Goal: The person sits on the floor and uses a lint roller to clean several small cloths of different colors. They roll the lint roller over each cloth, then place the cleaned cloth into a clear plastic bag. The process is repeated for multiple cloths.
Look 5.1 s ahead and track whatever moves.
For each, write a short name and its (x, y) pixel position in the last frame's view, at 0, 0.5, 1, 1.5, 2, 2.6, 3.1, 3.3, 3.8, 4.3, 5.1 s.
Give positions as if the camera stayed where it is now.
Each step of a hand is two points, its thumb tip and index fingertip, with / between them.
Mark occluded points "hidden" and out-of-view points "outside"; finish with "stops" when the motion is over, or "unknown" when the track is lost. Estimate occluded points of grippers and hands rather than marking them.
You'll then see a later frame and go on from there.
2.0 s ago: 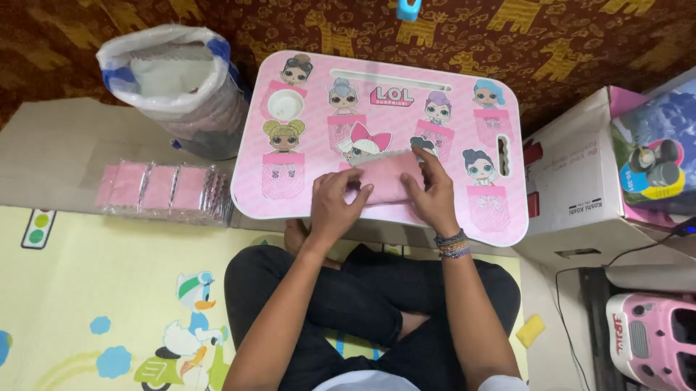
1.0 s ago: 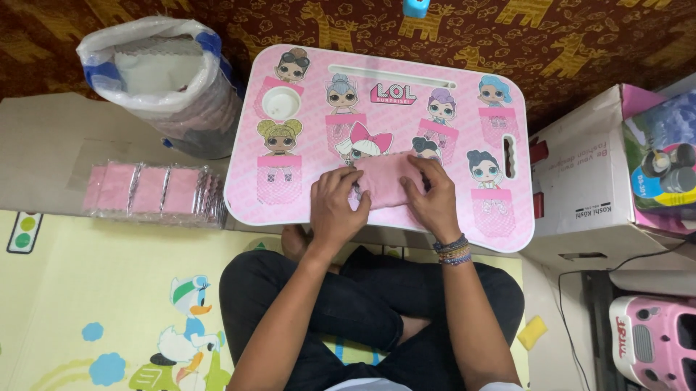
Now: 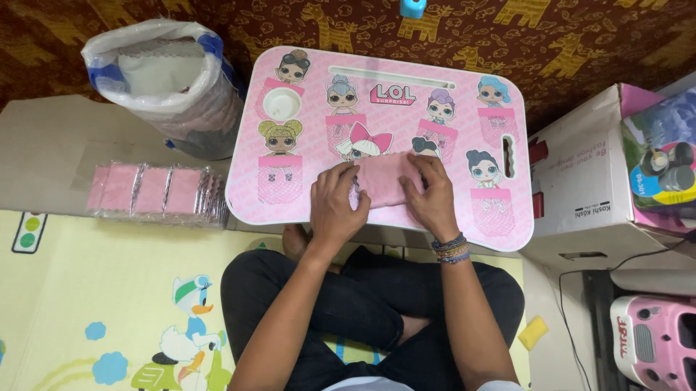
lint roller with blue handle: (412, 7) (412, 7) (412, 7) (412, 7) (412, 7) (412, 7) (412, 7) (412, 7) outside (421, 175) (414, 208)
left hand: (362, 195)/(358, 169) (362, 195)/(359, 171) (368, 194)/(360, 185) (369, 201)/(365, 184) (365, 199)/(364, 187) (375, 212)/(382, 203) (372, 216)/(373, 203) (376, 215)/(376, 202) (374, 218)/(376, 200) (372, 216)/(371, 207) (371, 212)/(368, 209)
right hand: (402, 177)/(407, 156) (403, 177)/(408, 156) (418, 171)/(420, 157) (406, 170)/(414, 150) (398, 190)/(403, 164) (407, 186)/(404, 163) (438, 166)/(436, 160) (447, 106)/(430, 105) outside (428, 200)/(416, 192) (417, 230)/(406, 227)

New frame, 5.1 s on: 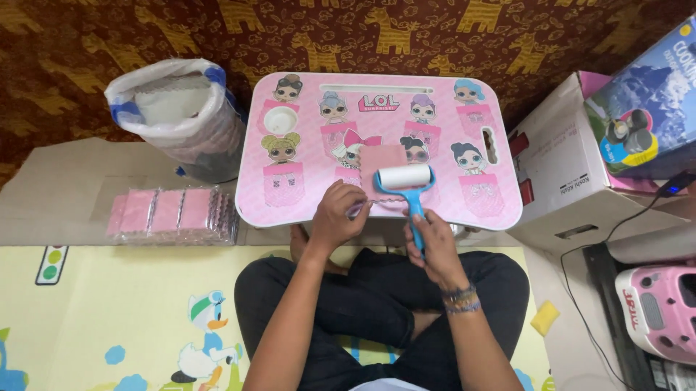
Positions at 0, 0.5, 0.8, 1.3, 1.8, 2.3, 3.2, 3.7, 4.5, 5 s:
lint roller with blue handle: (410, 194) (393, 196) (383, 160) (399, 218) (412, 175) (414, 188) (390, 161) (406, 216) (384, 191) (411, 206)
left hand: (371, 204)/(368, 202) (355, 191)/(349, 202) (354, 189)/(348, 203) (351, 185)/(349, 197) (372, 200)/(368, 202) (370, 199)/(364, 205) (355, 187)/(350, 206) (352, 187)/(349, 206) (342, 183)/(341, 180) (367, 198)/(353, 173)
right hand: (415, 214)/(405, 214) (400, 214)/(390, 214) (385, 173)/(377, 175) (406, 241)/(395, 239) (416, 190)/(406, 192) (418, 207)/(408, 208) (389, 176)/(381, 179) (411, 240)/(401, 238) (387, 210)/(378, 212) (419, 228)/(408, 228)

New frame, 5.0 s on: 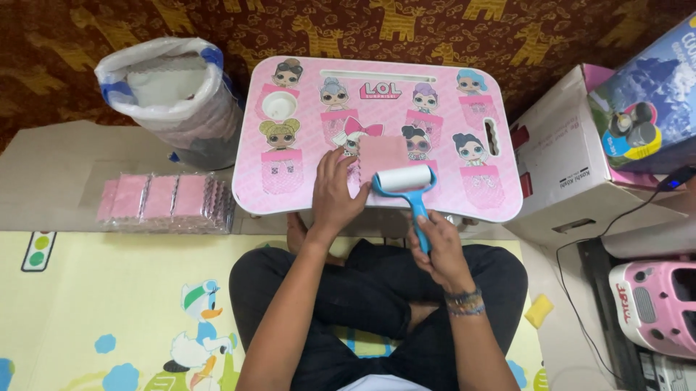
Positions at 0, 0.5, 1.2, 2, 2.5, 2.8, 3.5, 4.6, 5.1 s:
lint roller with blue handle: (411, 194) (402, 156) (414, 162) (414, 138) outside outside outside outside outside
left hand: (368, 185)/(355, 159) (365, 187)/(355, 158) (364, 187)/(355, 158) (365, 189)/(359, 162) (364, 182)/(359, 162) (363, 181)/(360, 162) (365, 187)/(360, 166) (381, 191)/(369, 160) (377, 177)/(367, 154)
right hand: (420, 215)/(408, 215) (405, 172)/(397, 175) (419, 178)/(408, 180) (419, 147)/(407, 151) outside outside outside (405, 172)/(403, 168) (410, 169)/(417, 152)

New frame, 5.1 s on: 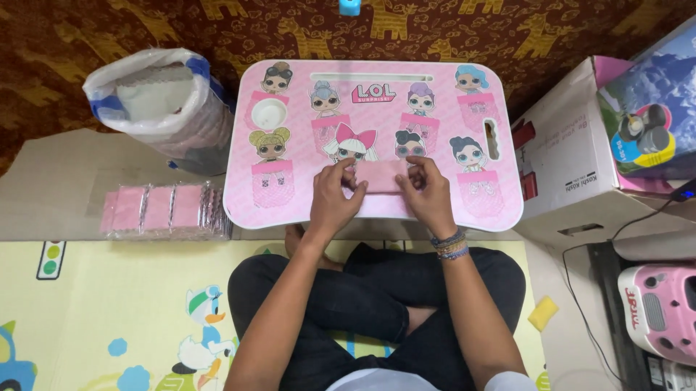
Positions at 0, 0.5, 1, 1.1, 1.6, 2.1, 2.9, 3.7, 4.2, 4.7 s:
small pink cloth with zigzag edges: (380, 176) (380, 178) (380, 177) (380, 172) (383, 171) (388, 181) (389, 183) (389, 179) stops
left hand: (366, 187)/(355, 164) (363, 188)/(357, 167) (368, 192)/(359, 160) (368, 192)/(360, 163) (365, 189)/(361, 170) (382, 202)/(371, 174) (373, 189)/(368, 180) (371, 183)/(363, 165) (373, 191)/(369, 192) (383, 195)/(384, 174)
right hand: (400, 178)/(408, 160) (399, 179)/(409, 162) (394, 163)/(394, 161) (388, 156)/(387, 154) (384, 173)/(389, 146) (408, 183)/(406, 175) (407, 189)/(413, 186) (409, 179)/(409, 173) (398, 167)/(385, 156) (395, 176)/(391, 154)

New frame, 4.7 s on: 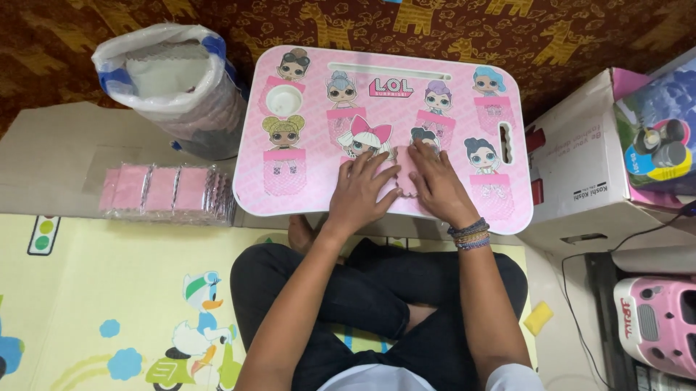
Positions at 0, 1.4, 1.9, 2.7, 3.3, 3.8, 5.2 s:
small pink cloth with zigzag edges: (408, 172) (413, 176) (413, 176) (409, 181) (417, 183) (421, 171) (423, 171)
lint roller with blue handle: hidden outside (449, 107) (422, 161) (448, 165) stops
left hand: (397, 191)/(399, 170) (410, 223)/(405, 194) (406, 220)/(401, 192) (404, 217)/(399, 191) (406, 208)/(399, 178) (410, 190)/(397, 169) (425, 236)/(427, 195)
right hand: (409, 173)/(407, 150) outside (454, 129)/(436, 131) (422, 172)/(412, 177) (449, 184)/(434, 181) (447, 180)/(432, 180) (445, 178)/(432, 180)

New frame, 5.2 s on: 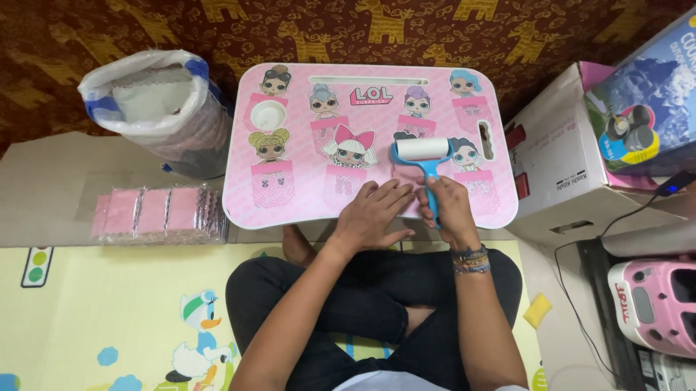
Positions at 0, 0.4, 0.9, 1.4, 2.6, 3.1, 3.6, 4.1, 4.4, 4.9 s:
lint roller with blue handle: (427, 165) (425, 158) (430, 162) (428, 210) (433, 151) (431, 213) (497, 140) outside outside outside
left hand: (414, 235)/(413, 195) (415, 236)/(412, 196) (416, 242)/(408, 194) (410, 229)/(394, 189) (413, 238)/(408, 192) (414, 226)/(399, 180) (417, 224)/(407, 188) stops
right hand: (428, 177)/(417, 180) (424, 170)/(414, 173) (431, 175)/(420, 178) (431, 227)/(419, 227) (433, 165)/(423, 169) (435, 229)/(424, 230) (500, 146)/(484, 148) outside outside outside

